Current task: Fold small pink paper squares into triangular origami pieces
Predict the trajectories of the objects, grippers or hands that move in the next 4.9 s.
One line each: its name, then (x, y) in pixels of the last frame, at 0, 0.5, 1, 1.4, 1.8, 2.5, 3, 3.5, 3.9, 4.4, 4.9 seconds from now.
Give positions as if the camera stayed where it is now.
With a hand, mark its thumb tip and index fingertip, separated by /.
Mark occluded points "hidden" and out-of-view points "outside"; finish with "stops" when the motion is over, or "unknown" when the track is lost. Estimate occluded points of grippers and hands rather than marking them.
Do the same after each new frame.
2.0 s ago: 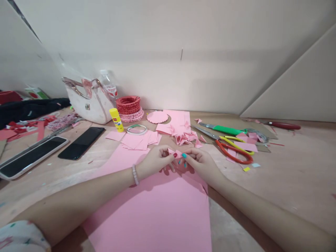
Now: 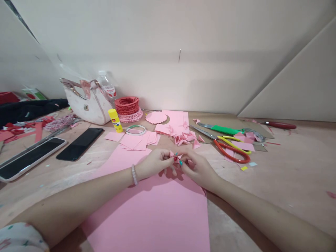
small pink paper square: hidden hidden hidden hidden hidden hidden hidden (142, 143) (171, 150) (178, 154) (182, 162)
left hand: (179, 159)/(177, 167) (176, 155)/(176, 161) (172, 170)/(179, 174) (174, 168)/(173, 175) (174, 168)/(171, 175) (170, 160)/(168, 164) (137, 141)/(135, 144) (132, 136)/(136, 139) (165, 135)/(162, 144) (174, 152)/(171, 157) (172, 166)/(168, 176)
right hand: (182, 162)/(178, 163) (179, 162)/(176, 166) (181, 160)/(176, 156) (181, 164)/(177, 166) (181, 164)/(177, 167) (184, 153)/(186, 133) (187, 155)/(182, 144) (186, 154)/(182, 145) (183, 160)/(179, 142) (185, 156)/(183, 153) (183, 153)/(184, 148)

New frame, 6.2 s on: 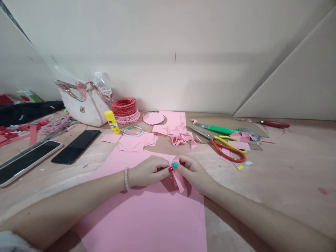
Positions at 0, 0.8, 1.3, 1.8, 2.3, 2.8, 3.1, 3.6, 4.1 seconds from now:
small pink paper square: (177, 175) (177, 176) (178, 177) (175, 168) (173, 166) (175, 159) (175, 156) (172, 161) (173, 164)
left hand: (172, 169)/(164, 178) (173, 169)/(165, 180) (167, 169)/(160, 178) (163, 164)/(157, 173) (166, 157)/(157, 167) (170, 165)/(172, 169) (170, 159)/(163, 174) (173, 166)/(164, 175) (173, 170)/(163, 180)
right hand: (173, 163)/(174, 170) (173, 164)/(173, 172) (174, 161)/(172, 172) (174, 161)/(169, 163) (175, 162)/(170, 160) (180, 160)/(174, 158) (175, 159)/(175, 162) (173, 165)/(175, 171) (177, 172)/(179, 179)

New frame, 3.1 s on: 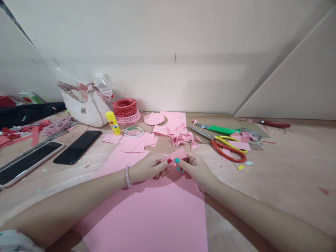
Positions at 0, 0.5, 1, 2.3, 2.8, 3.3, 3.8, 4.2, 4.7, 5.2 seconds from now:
small pink paper square: (176, 156) (173, 161) (173, 164) (168, 160) (174, 166) (174, 173) (174, 169) (171, 149) (173, 163) (172, 163)
left hand: (171, 159)/(164, 174) (173, 166)/(164, 175) (174, 170)/(164, 180) (164, 151)/(163, 175) (170, 162)/(170, 167) (171, 169)/(166, 177) (168, 166)/(161, 175) (162, 146)/(155, 155) (168, 162)/(173, 161) (163, 171)/(164, 173)
right hand: (175, 159)/(176, 163) (173, 166)/(175, 172) (177, 172)/(180, 179) (179, 166)/(173, 166) (181, 167)/(176, 170) (180, 172)/(174, 173) (184, 171)/(182, 175) (188, 160)/(190, 163) (180, 166)/(174, 167) (179, 172)/(175, 176)

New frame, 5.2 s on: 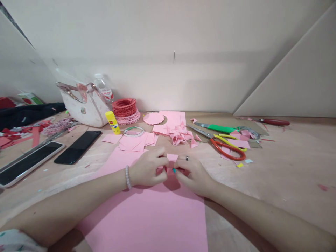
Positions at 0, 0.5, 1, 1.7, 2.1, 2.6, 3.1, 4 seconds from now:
small pink paper square: (172, 162) (173, 162) (172, 162) (171, 163) (170, 163) (171, 164) (173, 161) (174, 170)
left hand: (163, 170)/(164, 172) (157, 159)/(160, 163) (164, 159)/(166, 161) (165, 162)/(171, 164) (164, 164)/(169, 170) (164, 165)/(167, 170) (164, 162)/(162, 170) (169, 169)/(167, 177)
right hand: (178, 171)/(175, 175) (185, 163)/(183, 167) (180, 164)/(174, 167) (177, 162)/(175, 164) (177, 162)/(174, 164) (177, 162)/(173, 163) (176, 157)/(178, 162) (179, 164)/(176, 170)

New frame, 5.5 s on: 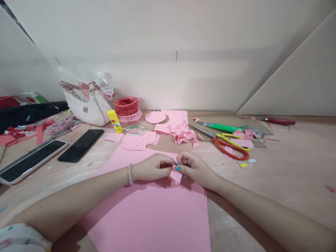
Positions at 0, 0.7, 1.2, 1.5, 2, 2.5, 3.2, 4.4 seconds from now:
small pink paper square: (176, 174) (175, 172) (175, 169) (174, 171) (176, 172) (181, 167) (177, 171) (176, 169)
right hand: (174, 167)/(180, 167) (178, 168)/(172, 166) (179, 161)/(177, 163) (180, 164)/(174, 161) (179, 166)/(177, 166) (179, 159)/(183, 163) (182, 166)/(175, 167) (177, 163)/(177, 166)

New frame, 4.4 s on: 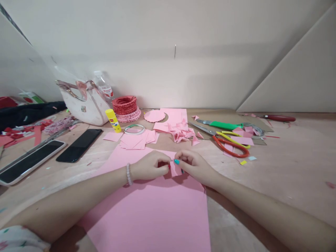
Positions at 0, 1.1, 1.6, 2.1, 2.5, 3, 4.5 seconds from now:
left hand: (164, 169)/(167, 175) (164, 169)/(167, 176) (165, 169)/(167, 176) (165, 165)/(166, 175) (163, 168)/(167, 175) (168, 165)/(169, 175) (169, 162)/(165, 172)
right hand: (176, 161)/(176, 164) (176, 163)/(175, 165) (177, 163)/(175, 165) (173, 173)/(168, 158) (182, 165)/(171, 164) (184, 169)/(172, 169) (178, 163)/(174, 161)

